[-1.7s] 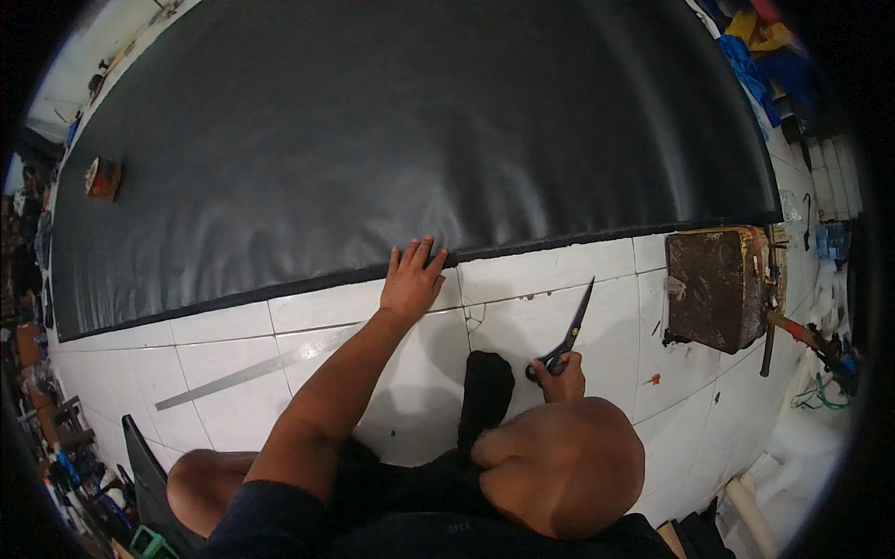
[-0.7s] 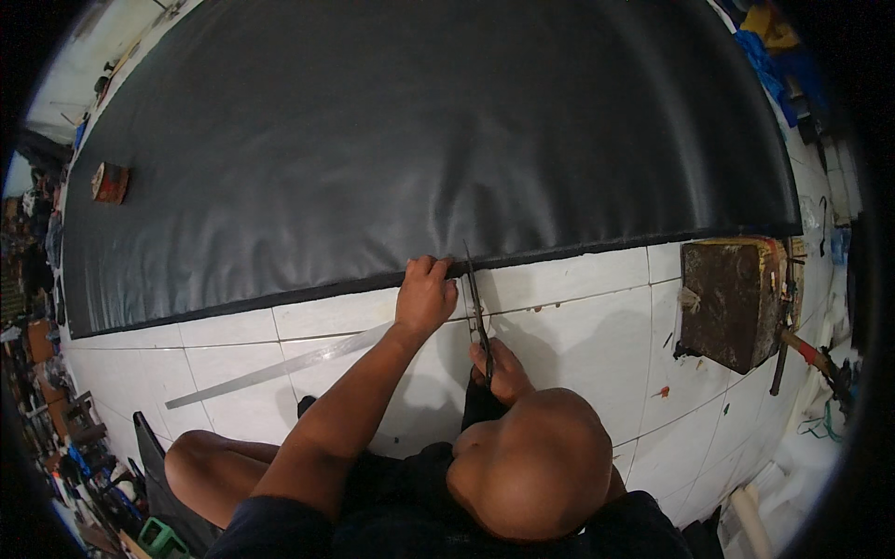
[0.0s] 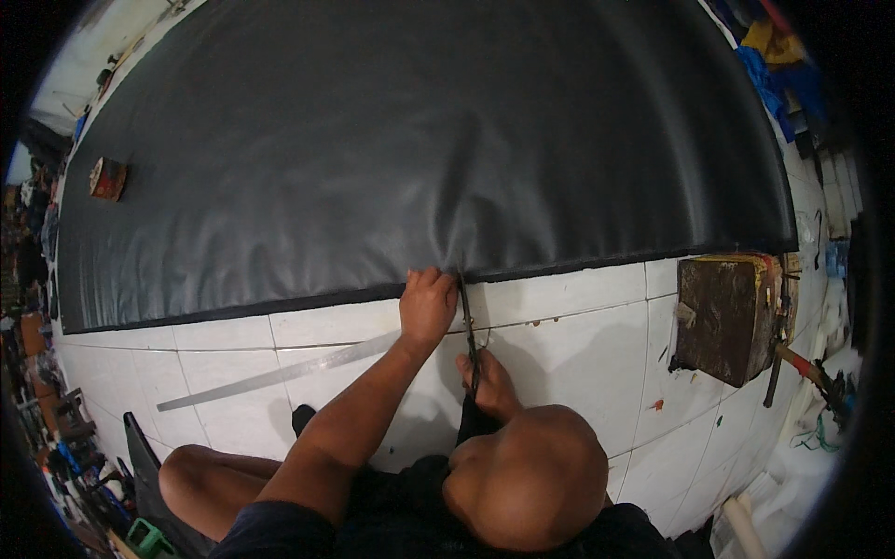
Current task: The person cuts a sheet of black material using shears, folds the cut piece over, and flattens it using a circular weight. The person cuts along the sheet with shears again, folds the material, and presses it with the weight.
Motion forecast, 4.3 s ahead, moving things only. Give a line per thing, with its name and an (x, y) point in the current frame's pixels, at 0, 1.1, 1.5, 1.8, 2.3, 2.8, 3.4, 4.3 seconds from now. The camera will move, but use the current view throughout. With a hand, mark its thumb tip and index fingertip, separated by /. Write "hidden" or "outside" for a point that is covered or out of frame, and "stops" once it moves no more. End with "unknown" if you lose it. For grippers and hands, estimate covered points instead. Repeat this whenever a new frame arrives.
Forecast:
black-handled shears: (470, 333) (462, 296) (463, 281) (463, 251) (461, 225) (453, 201) (457, 193) (446, 121)
large black material sheet: (454, 140) (443, 98) stops
left hand: (452, 286)/(452, 283) (447, 315)/(445, 279) (445, 324)/(445, 287) (442, 324)/(445, 285) (441, 328)/(446, 287) (440, 330)/(443, 288) (467, 336)/(464, 287) (467, 337)/(472, 288)
right hand: (456, 357)/(468, 369) (451, 322)/(465, 341) (450, 305)/(463, 322) (452, 276)/(459, 293) (448, 241)/(457, 268) (441, 216)/(451, 249) (444, 215)/(457, 239) (428, 133)/(446, 158)

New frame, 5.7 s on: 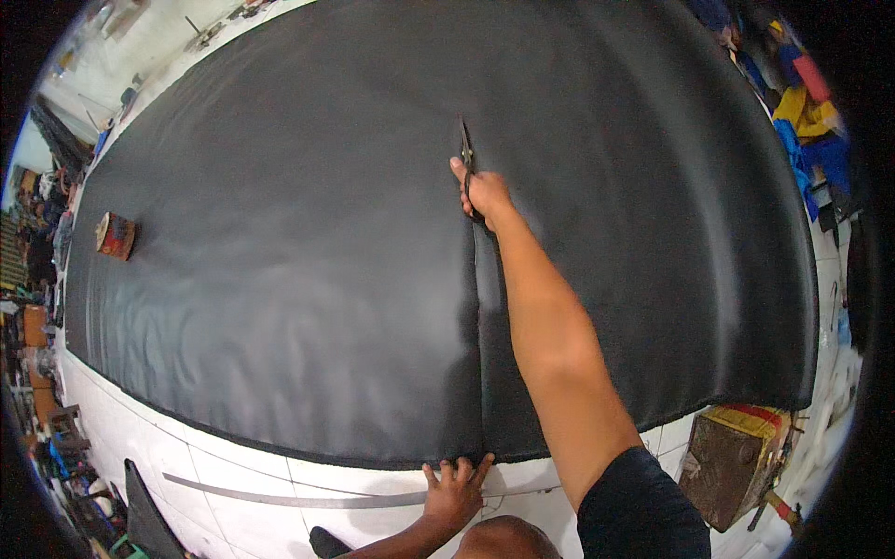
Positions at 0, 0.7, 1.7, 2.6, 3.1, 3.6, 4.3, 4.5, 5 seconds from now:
black-handled shears: (467, 159) (437, 29) outside outside outside outside outside outside outside
left hand: (481, 498)/(490, 459) (472, 269)/(441, 228) (473, 301)/(445, 264) (475, 306)/(447, 269) (428, 118)/(409, 105) (422, 86)/(404, 72) (422, 90)/(404, 75) (427, 93)/(408, 80) (426, 100)/(406, 84)
right hand: (452, 161)/(461, 197) (454, 176)/(463, 207) (445, 112)/(454, 141) (435, 55)/(445, 78) (439, 54)/(449, 76) (438, 50)/(445, 73) (433, 29)/(441, 49) (431, 13)/(439, 32) (427, 2)/(436, 17)

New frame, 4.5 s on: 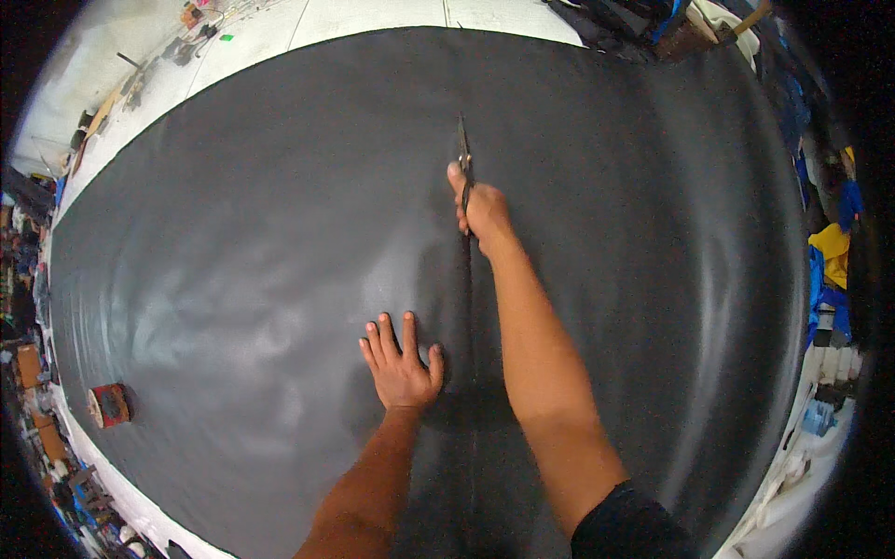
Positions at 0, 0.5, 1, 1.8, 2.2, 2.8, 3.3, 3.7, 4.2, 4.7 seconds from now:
black-handled shears: (466, 165) (458, 97) (443, 51) (598, 481) (558, 485) (571, 558) outside outside outside outside
large black material sheet: (441, 293) (441, 293) (441, 293) (441, 293) (441, 293) (441, 293) (441, 293) (441, 293) (635, 462) (725, 505)
left hand: (433, 347)/(407, 315) (431, 355)/(404, 322) (436, 365)/(409, 334) (443, 349)/(413, 315) (423, 326)/(388, 294) outside outside outside outside outside
right hand: (449, 166)/(458, 202) (440, 108)/(453, 140) (437, 63)/(449, 93) (573, 480)/(605, 469) (541, 488)/(571, 484) outside/(562, 552) outside outside outside/(530, 551) outside

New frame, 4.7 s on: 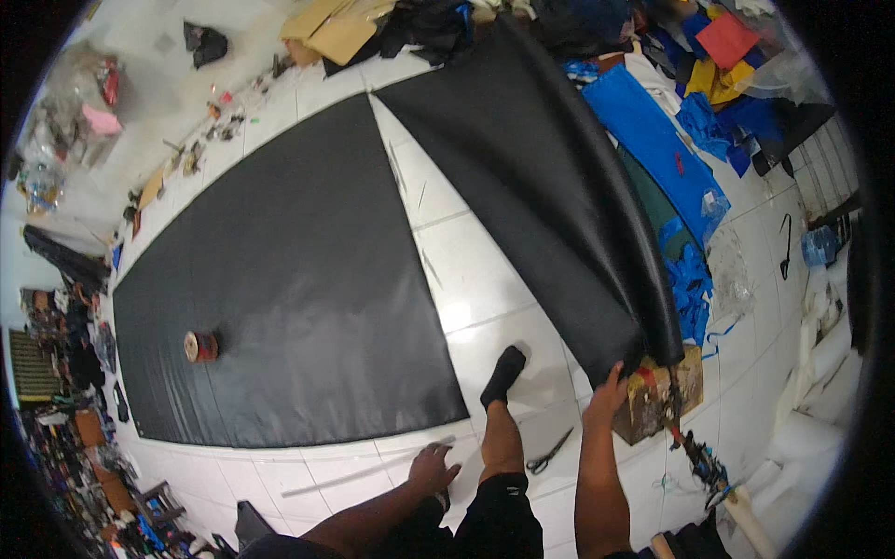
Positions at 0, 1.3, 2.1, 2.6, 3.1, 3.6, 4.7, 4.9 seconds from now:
large black material sheet: (538, 196) (481, 162) (364, 256) (240, 284) (207, 316) (215, 324) (342, 296) (326, 294)
left hand: (460, 467)/(449, 449) (358, 95)/(359, 103) (187, 196)/(196, 189) (138, 231)/(143, 230) (111, 259)/(114, 257) (112, 284)/(118, 281) (202, 273)/(213, 281) (202, 279)/(212, 288)
right hand: (621, 361)/(620, 366) (440, 471)/(454, 461) (217, 425)/(232, 426) (173, 433)/(183, 438) (152, 435)/(157, 435) (143, 427)/(148, 428) (203, 377)/(212, 385) (193, 353)/(202, 356)

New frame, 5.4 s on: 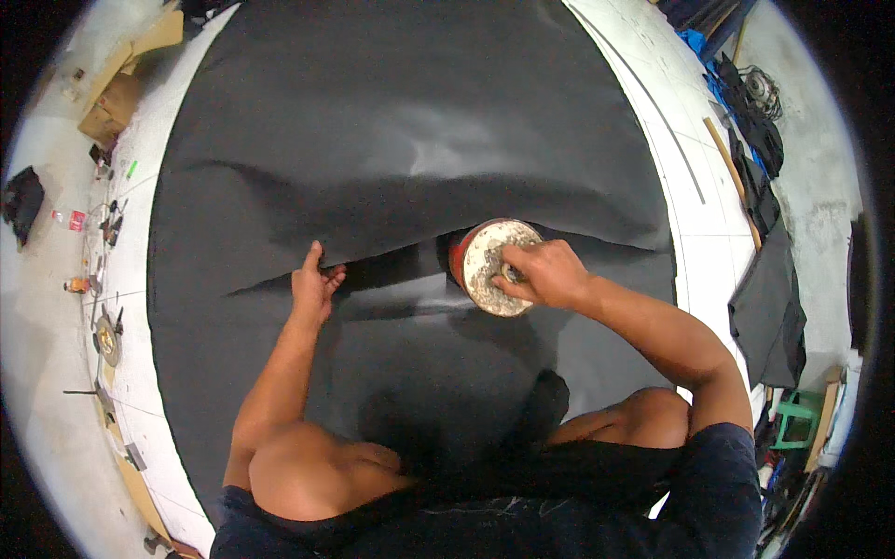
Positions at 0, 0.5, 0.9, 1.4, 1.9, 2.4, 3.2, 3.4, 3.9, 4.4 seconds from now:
large black material sheet: (413, 105) (450, 143) (465, 130) (522, 135) (525, 137) (517, 141) (379, 169) (352, 174) (334, 179) (359, 143)
round red can weight: (499, 267) (500, 375) stops
left hand: (317, 243)/(329, 252) (322, 279)/(323, 295) (288, 287)/(292, 296) (292, 294)/(291, 313) (298, 299)/(288, 314) (302, 302)/(292, 316) (235, 307)/(250, 309) (207, 315)/(213, 326) (214, 322)/(210, 337) (357, 322)/(345, 296)
right hand: (500, 282)/(515, 261) (500, 390)/(510, 365) (548, 257)/(553, 253) (613, 279)/(631, 268) (615, 283)/(634, 273) (617, 284)/(635, 274) (558, 309)/(572, 270) (556, 312)/(571, 272) (565, 306)/(572, 267) (555, 307)/(562, 275)

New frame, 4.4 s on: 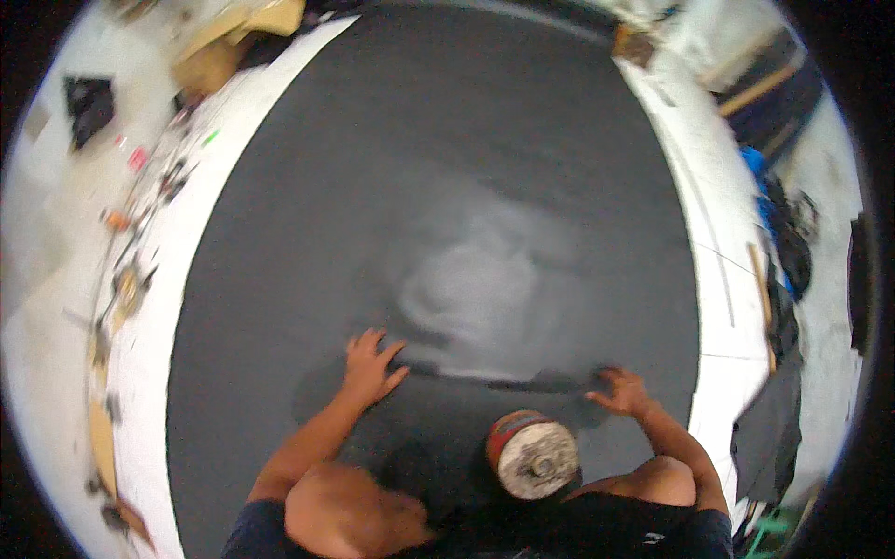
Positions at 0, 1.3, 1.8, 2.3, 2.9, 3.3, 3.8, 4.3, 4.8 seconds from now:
large black material sheet: (454, 203) (496, 126) stops
round red can weight: (533, 454) (565, 341) stops
left hand: (404, 371)/(400, 343) (391, 373)/(394, 339) (627, 517)/(592, 493) (726, 329)/(673, 333) (799, 171)/(784, 170) (751, 170)/(740, 178) (729, 74)/(724, 81) (691, 109)/(683, 115) (636, 114)/(627, 108)
right hand: (587, 400)/(599, 372) (574, 362)/(575, 329) outside (787, 481)/(778, 488) (819, 380)/(815, 390) (817, 204)/(815, 211) (765, 96)/(763, 100) (706, 51)/(708, 61) (663, 115)/(664, 117)

